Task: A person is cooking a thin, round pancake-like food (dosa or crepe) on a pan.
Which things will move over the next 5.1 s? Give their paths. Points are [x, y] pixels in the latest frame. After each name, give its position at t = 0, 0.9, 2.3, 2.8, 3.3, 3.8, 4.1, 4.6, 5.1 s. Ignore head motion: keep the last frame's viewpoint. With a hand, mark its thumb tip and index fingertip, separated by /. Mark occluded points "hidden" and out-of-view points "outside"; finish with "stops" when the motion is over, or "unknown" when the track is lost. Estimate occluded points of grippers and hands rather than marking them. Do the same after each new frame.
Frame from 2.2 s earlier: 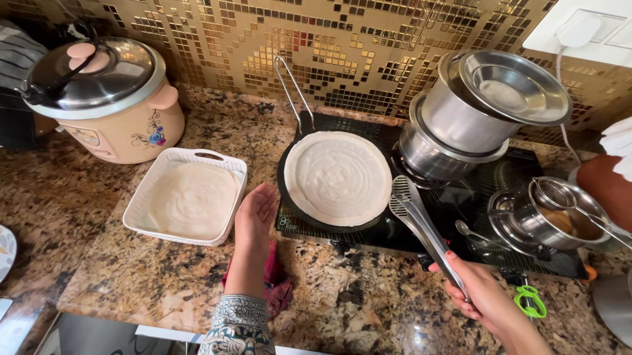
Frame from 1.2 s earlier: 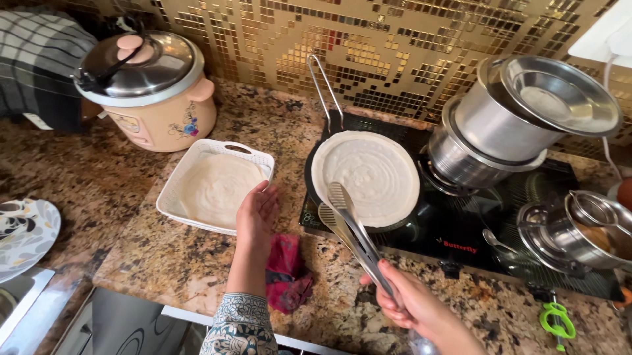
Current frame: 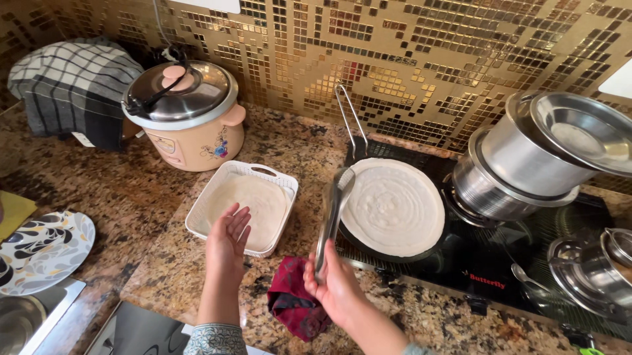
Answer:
steel kitchen tongs: [331, 219] [484, 252] [454, 195] [441, 185] [459, 202] [489, 280] [436, 284] [364, 248] [327, 208]
left hand: [228, 218]/[238, 204] [307, 221]/[313, 208] [262, 232]/[269, 216] [253, 234]/[262, 217] [263, 228]/[272, 213] [309, 226]/[317, 213] [316, 230]/[322, 217] [262, 229]/[271, 214] [200, 209]/[212, 195]
right hand: [328, 242]/[308, 258] [512, 289]/[494, 301] [479, 210]/[476, 223] [465, 201]/[463, 211] [490, 220]/[486, 232] [533, 309]/[517, 315] [474, 320]/[457, 325] [347, 292]/[352, 299] [296, 230]/[297, 234]

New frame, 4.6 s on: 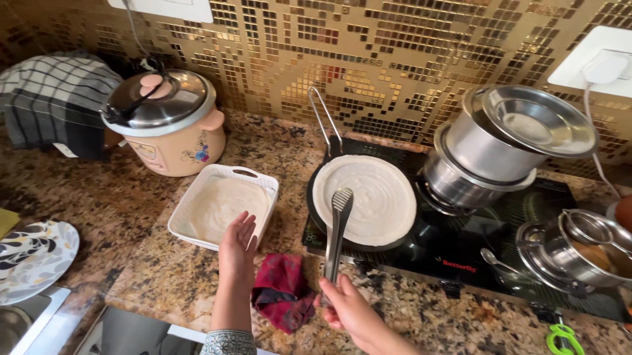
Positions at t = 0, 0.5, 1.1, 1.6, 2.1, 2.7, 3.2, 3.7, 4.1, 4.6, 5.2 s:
steel kitchen tongs: [336, 240] [301, 204] [301, 176] [306, 164] [316, 154] [315, 156] [316, 158] [316, 158] [324, 161] [322, 163] [318, 164]
left hand: [237, 227]/[247, 212] [177, 210]/[188, 196] [141, 195]/[155, 183] [141, 187]/[157, 177] [124, 188]/[141, 177] [128, 182]/[144, 171] [123, 182]/[138, 170] [124, 175]/[139, 164] [132, 168]/[145, 157] [168, 142]/[182, 135] [202, 123]/[217, 120]
right hand: [321, 282]/[325, 289] [272, 226]/[274, 230] [268, 176]/[261, 181] [275, 164]/[267, 171] [284, 150]/[279, 155] [284, 152]/[277, 157] [281, 155]/[278, 161] [281, 151]/[276, 163] [289, 154]/[285, 165] [286, 157]/[285, 169] [282, 160]/[279, 171]

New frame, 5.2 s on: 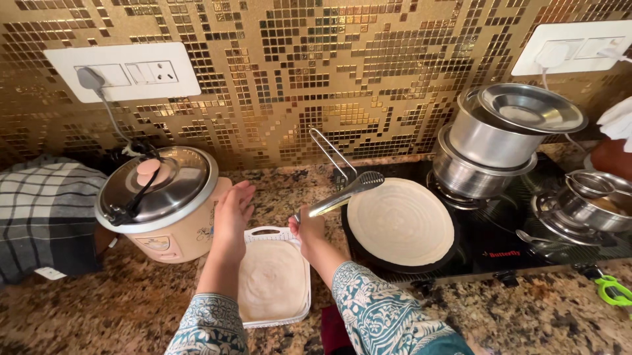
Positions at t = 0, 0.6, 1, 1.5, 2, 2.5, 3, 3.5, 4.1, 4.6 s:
steel kitchen tongs: [340, 197] [343, 194] [345, 192] [352, 182] [355, 176] [365, 173] [355, 153] [437, 185] [499, 214] [497, 211]
left hand: [241, 189]/[247, 182] [261, 181]/[266, 175] [257, 182]/[266, 176] [243, 187]/[251, 181] [230, 194]/[234, 186] [228, 197]/[232, 190] [254, 199]/[259, 192] [324, 211]/[319, 202] [344, 238]/[330, 232] [347, 259]/[316, 255]
right hand: [304, 204]/[302, 216] [309, 201]/[307, 212] [309, 201]/[311, 211] [315, 185]/[310, 194] [319, 174]/[316, 183] [330, 169]/[324, 178] [321, 170]/[320, 179] [467, 218]/[453, 223] [547, 229]/[525, 243] [544, 223]/[523, 236]

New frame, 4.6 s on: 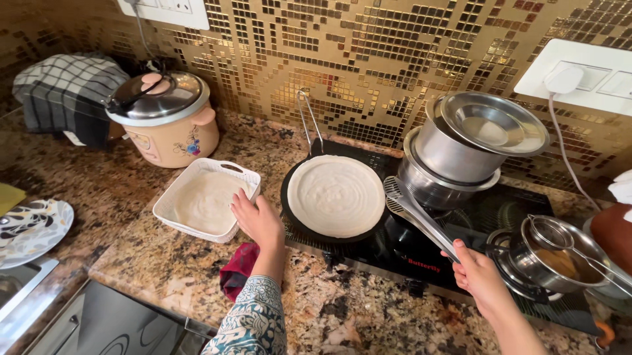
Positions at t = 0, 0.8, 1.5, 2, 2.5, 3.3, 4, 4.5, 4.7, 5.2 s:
steel kitchen tongs: [422, 217] [423, 206] [401, 199] [380, 184] [421, 212] [407, 204] [350, 216] [326, 208] stops
left hand: [258, 201]/[240, 191] [232, 209]/[221, 200] [232, 199]/[221, 191] [226, 197]/[214, 189] [238, 202]/[228, 195] [241, 211]/[236, 204] [230, 186]/[231, 181] [228, 183]/[232, 177] [227, 182]/[231, 177] [234, 196]/[238, 192]
right hand: [457, 242]/[439, 251] [457, 227]/[440, 240] [433, 215]/[419, 228] [405, 195]/[409, 212] [458, 223]/[457, 228] [395, 259]/[391, 254] [360, 260]/[371, 233] [328, 249]/[344, 223] [324, 252]/[337, 231] [324, 247]/[337, 225]

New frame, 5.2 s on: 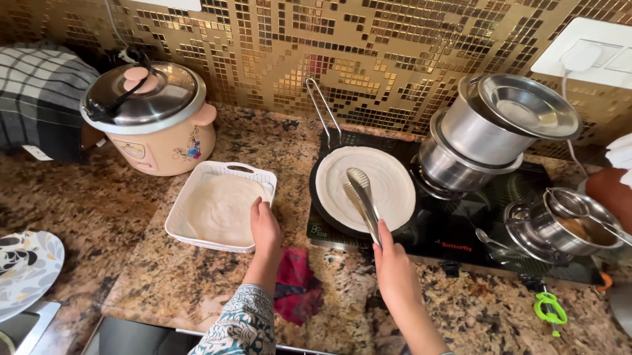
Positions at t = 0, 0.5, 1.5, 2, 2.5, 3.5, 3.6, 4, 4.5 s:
steel kitchen tongs: [365, 207] [370, 217] [402, 228] [445, 226] [448, 233] [432, 240] [431, 241] [433, 244] [456, 240]
left hand: [263, 205]/[260, 198] [280, 216]/[273, 199] [296, 214]/[283, 194] [295, 213]/[283, 195] [289, 211]/[281, 193] [285, 211]/[277, 193] stops
right hand: [374, 249]/[382, 223] [386, 262]/[390, 233] [424, 272]/[423, 236] [466, 258]/[441, 256] [470, 259]/[447, 261] [447, 261]/[433, 269] [449, 262]/[434, 270] [451, 265]/[434, 272] [481, 272]/[462, 273]

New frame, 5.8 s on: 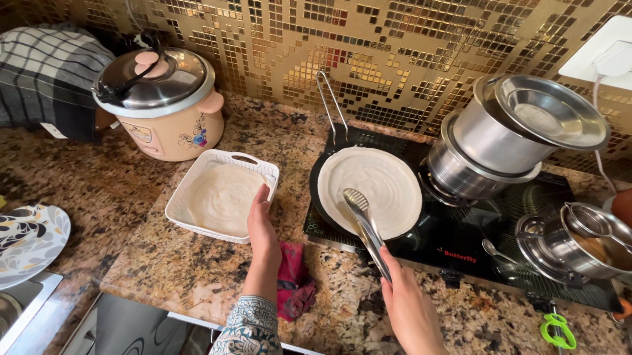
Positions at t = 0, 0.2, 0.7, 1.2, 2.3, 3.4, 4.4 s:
steel kitchen tongs: [369, 233] [368, 233] [399, 218] [400, 222] [405, 228] [408, 227] [388, 229]
left hand: [263, 206]/[263, 186] [263, 206]/[264, 187] [260, 203]/[264, 184] [271, 202]/[273, 183] [277, 208]/[278, 188] [274, 200]/[276, 182] [257, 199]/[261, 183]
right hand: [383, 282]/[384, 246] [381, 282]/[382, 248] [405, 267]/[418, 230] [411, 268]/[414, 230] [421, 281]/[421, 237] [422, 276]/[420, 236] [404, 273]/[409, 230]

